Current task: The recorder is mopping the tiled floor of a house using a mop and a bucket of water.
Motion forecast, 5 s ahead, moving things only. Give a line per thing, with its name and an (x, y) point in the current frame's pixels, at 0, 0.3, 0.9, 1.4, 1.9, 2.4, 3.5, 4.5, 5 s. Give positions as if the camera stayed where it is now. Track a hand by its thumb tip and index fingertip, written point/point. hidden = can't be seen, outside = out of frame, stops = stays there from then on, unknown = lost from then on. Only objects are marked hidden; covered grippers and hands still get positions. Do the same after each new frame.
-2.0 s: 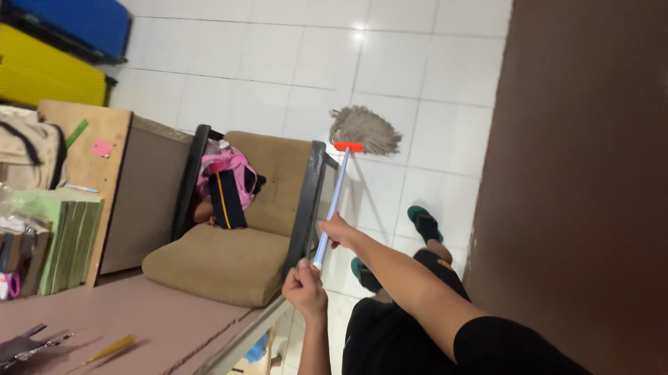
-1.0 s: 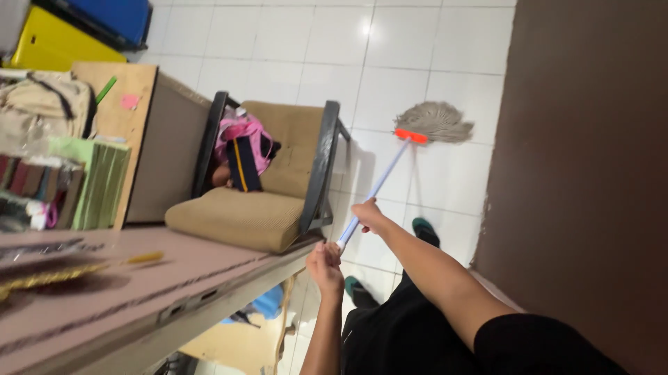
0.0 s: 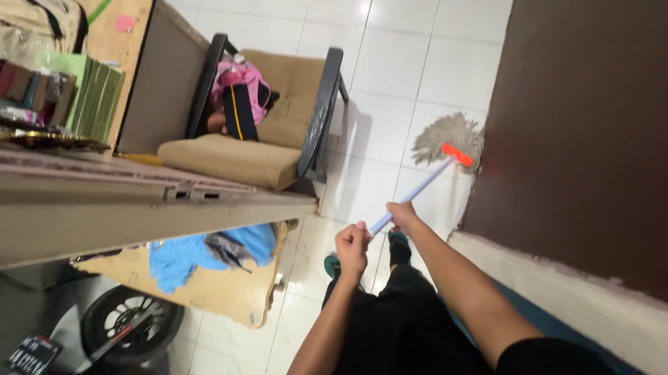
string mop with light blue handle and orange clamp: (456, 155) (388, 165) (337, 215) (440, 257) (359, 262) (300, 299) (276, 344) (289, 294) (336, 226)
left hand: (361, 226)/(364, 244) (301, 262)/(309, 277) (252, 291)/(247, 309) (357, 307)/(336, 318) (235, 346)/(248, 357) (189, 371)/outside outside outside (296, 357)/outside
right hand: (386, 207)/(389, 213) (332, 228)/(338, 234) (289, 253)/(292, 259) (375, 266)/(376, 274) (292, 298)/(313, 296) (248, 308)/(248, 310) (241, 353)/(246, 355) (275, 335)/(287, 322) (316, 300)/(335, 278)

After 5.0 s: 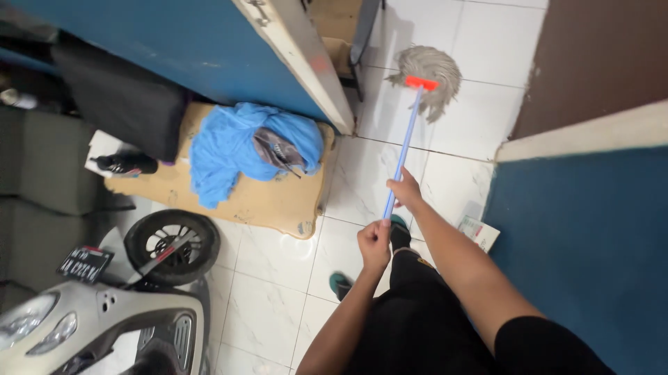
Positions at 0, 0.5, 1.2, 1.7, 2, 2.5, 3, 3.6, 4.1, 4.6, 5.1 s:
string mop with light blue handle and orange clamp: (421, 84) (387, 187) (373, 255) (350, 215) (337, 223) (329, 223) (349, 214) (349, 217) (344, 213) (334, 243) (332, 265)
left hand: (385, 220)/(380, 240) (306, 305)/(318, 325) (388, 313)/(364, 317) (401, 223)/(380, 226) (403, 205)/(391, 200) (393, 184)/(383, 186) (422, 215)/(405, 212) (407, 221)/(389, 219) (352, 218)/(340, 224) (284, 237)/(285, 250) (274, 280)/(278, 293)
right hand: (387, 182)/(402, 165) (356, 237)/(359, 239) (362, 252)/(361, 236) (373, 184)/(378, 166) (394, 147)/(380, 151) (360, 155)/(352, 157) (398, 174)/(420, 157) (379, 188)/(395, 176) (335, 197)/(344, 196) (285, 234)/(293, 231) (283, 262)/(295, 259)

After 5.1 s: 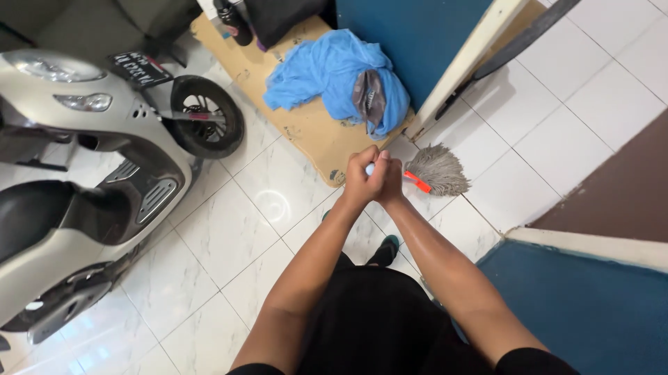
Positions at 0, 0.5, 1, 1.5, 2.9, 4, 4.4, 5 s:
string mop with light blue handle and orange clamp: (417, 182) (409, 194) (408, 194) (424, 183) (435, 164) (418, 197) (444, 173) (447, 159)
left hand: (386, 154)/(376, 169) (386, 172)/(375, 182) (383, 176)/(371, 186) (386, 175)/(376, 185) (437, 168)/(431, 173) (374, 272)/(361, 269) (398, 251)/(388, 248) (381, 240)/(369, 238)
right hand: (361, 164)/(368, 170) (360, 177)/(369, 177) (359, 179)/(368, 181) (362, 181)/(369, 185) (408, 164)/(403, 173) (363, 241)/(372, 234) (386, 220)/(390, 216) (372, 214)/(375, 212)

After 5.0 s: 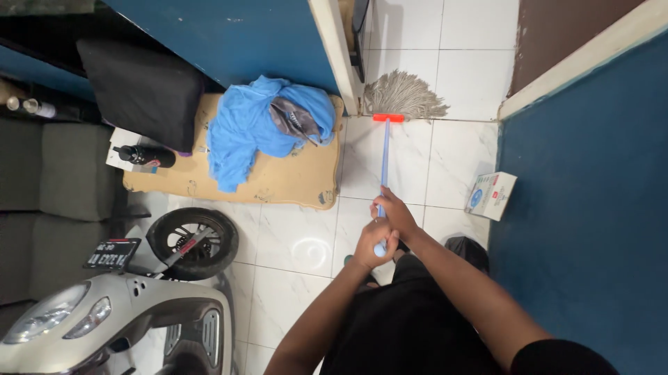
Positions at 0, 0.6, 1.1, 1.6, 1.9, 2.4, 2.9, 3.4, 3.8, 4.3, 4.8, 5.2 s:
string mop with light blue handle and orange clamp: (388, 119) (372, 64) (364, 71) (361, 77) (357, 68) (359, 65) (358, 73) (355, 70) (356, 78) (357, 69) (356, 51) (371, 61)
left hand: (395, 230)/(385, 238) (399, 152)/(390, 159) (393, 148)/(384, 160) (396, 160)/(387, 170) (391, 138)/(383, 147) (397, 139)/(388, 147) (402, 160)/(392, 167) (389, 142)/(380, 154) (389, 155)/(380, 166) (392, 148)/(383, 158) (384, 141)/(376, 149) (413, 145)/(403, 152)
right hand: (374, 211)/(375, 207) (379, 145)/(379, 142) (372, 146)/(373, 142) (373, 151)/(375, 151) (365, 139)/(368, 129) (373, 136)/(373, 131) (374, 151)/(377, 149) (369, 146)/(371, 143) (366, 150)/(367, 143) (368, 146)/(372, 144) (363, 139)/(366, 136) (384, 136)/(386, 131)

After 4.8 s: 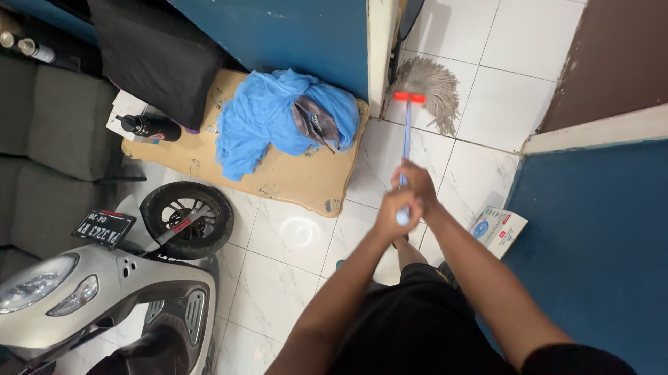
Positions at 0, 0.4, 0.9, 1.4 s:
string mop with light blue handle and orange clamp: (409, 98) (425, 114) (458, 126) (449, 163)
left hand: (421, 205)/(410, 212) (454, 222)/(441, 226) (502, 222)/(481, 217) (497, 199)/(485, 194)
right hand: (394, 187)/(397, 184) (417, 190)/(421, 186) (429, 175)/(444, 172) (454, 176)/(450, 176)

